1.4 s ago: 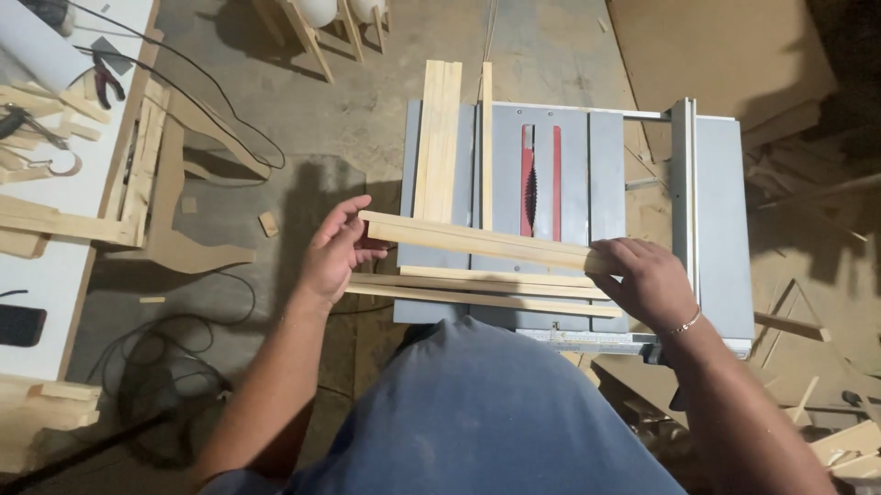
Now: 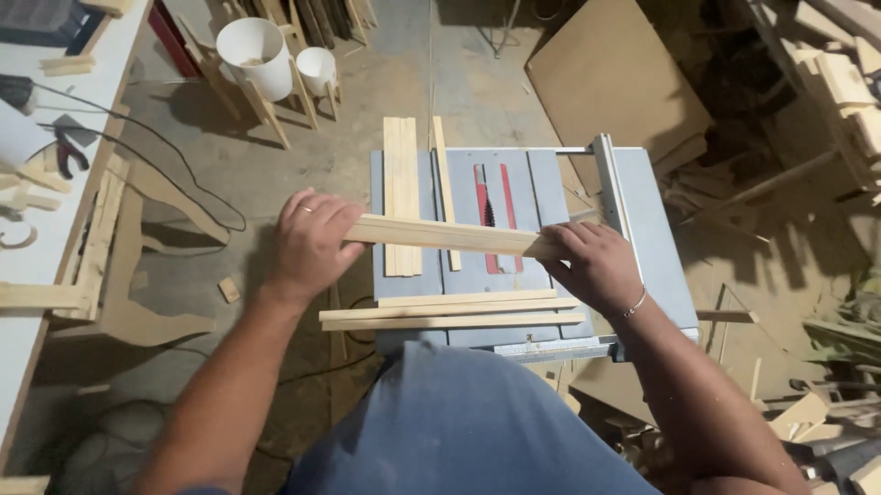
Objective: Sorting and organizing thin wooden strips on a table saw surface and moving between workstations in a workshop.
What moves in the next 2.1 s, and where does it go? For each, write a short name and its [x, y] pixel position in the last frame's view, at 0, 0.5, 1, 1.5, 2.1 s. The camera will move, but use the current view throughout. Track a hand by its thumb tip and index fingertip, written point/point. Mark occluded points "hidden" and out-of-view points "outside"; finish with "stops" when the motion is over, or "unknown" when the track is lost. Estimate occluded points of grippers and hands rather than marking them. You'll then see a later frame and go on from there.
bundle of thin wooden strips: [454, 237] [472, 181] [447, 181] [444, 193] [436, 165]
left hand: [365, 244]/[363, 211] [346, 186]/[337, 147] [385, 192]/[392, 161] [436, 203]/[447, 175] [454, 210]/[439, 206]
right hand: [545, 253]/[543, 232] [621, 209]/[633, 175] [616, 208]/[636, 175] [600, 227]/[614, 198] [563, 245]/[576, 220]

